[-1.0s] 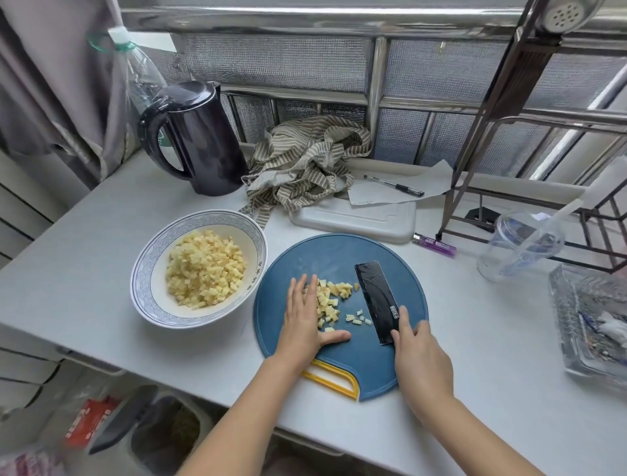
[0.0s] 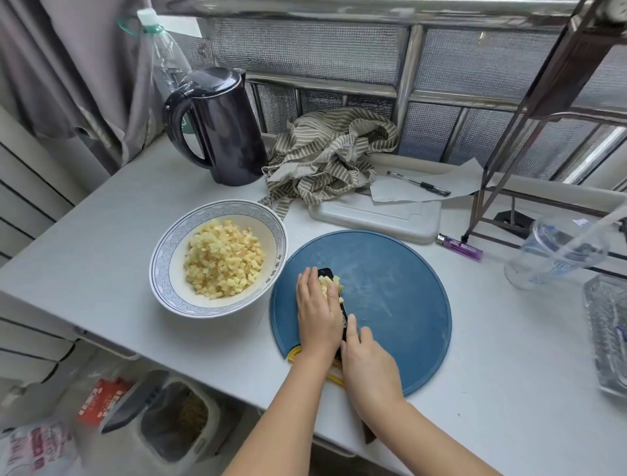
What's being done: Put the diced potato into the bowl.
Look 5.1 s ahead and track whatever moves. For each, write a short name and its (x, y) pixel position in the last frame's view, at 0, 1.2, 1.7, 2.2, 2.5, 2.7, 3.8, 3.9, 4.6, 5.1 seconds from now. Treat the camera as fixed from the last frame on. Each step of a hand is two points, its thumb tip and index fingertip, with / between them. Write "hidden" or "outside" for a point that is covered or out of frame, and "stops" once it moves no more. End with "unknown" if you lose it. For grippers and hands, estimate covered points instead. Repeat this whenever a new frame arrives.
black kitchen knife: (339, 312) (240, 256) (235, 252) (233, 234) (250, 222) (248, 216) (389, 277) (384, 278) (340, 324) (347, 321)
batch of diced potato: (331, 288) (225, 210) hidden hidden hidden hidden hidden hidden hidden hidden
small potato chunk: hidden hidden (341, 285) (341, 285) (341, 285) (341, 285) (341, 285) (341, 285) (320, 316) (329, 302)
left hand: (331, 280)/(314, 270) (200, 187)/(220, 180) (216, 188)/(195, 179) (196, 211)/(170, 203) (240, 211)/(215, 184) (230, 227)/(197, 205) (325, 336)/(309, 318) (326, 334)/(309, 318) (325, 329)/(308, 318) (325, 313)/(320, 302)
right hand: (337, 377)/(354, 337) (233, 262)/(228, 247) (233, 264)/(221, 257) (247, 254)/(222, 236) (255, 246)/(247, 227) (257, 244)/(247, 215) (419, 297)/(407, 286) (416, 295)/(407, 284) (370, 336)/(358, 310) (375, 342)/(354, 327)

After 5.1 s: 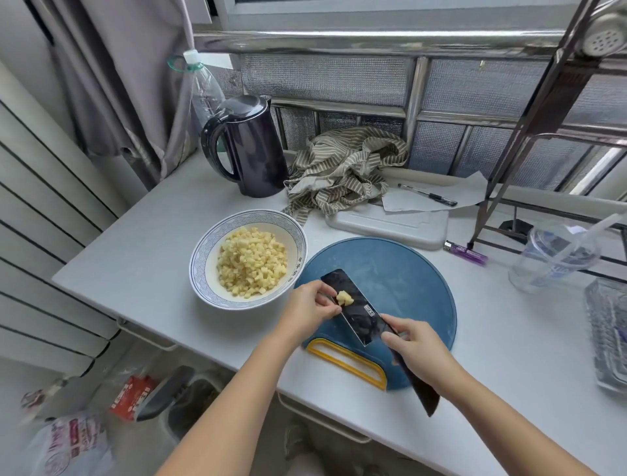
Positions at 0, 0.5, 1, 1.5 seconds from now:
black kitchen knife: (360, 313) (314, 240) (300, 214) (432, 261)
small potato chunk: (344, 297) (291, 225) hidden hidden
left hand: (340, 308)/(335, 298) (303, 213)/(294, 211) (265, 234)/(265, 222) (328, 225)/(315, 227)
right hand: (384, 332)/(365, 318) (329, 253)/(313, 235) (319, 234)/(305, 215) (444, 294)/(455, 290)

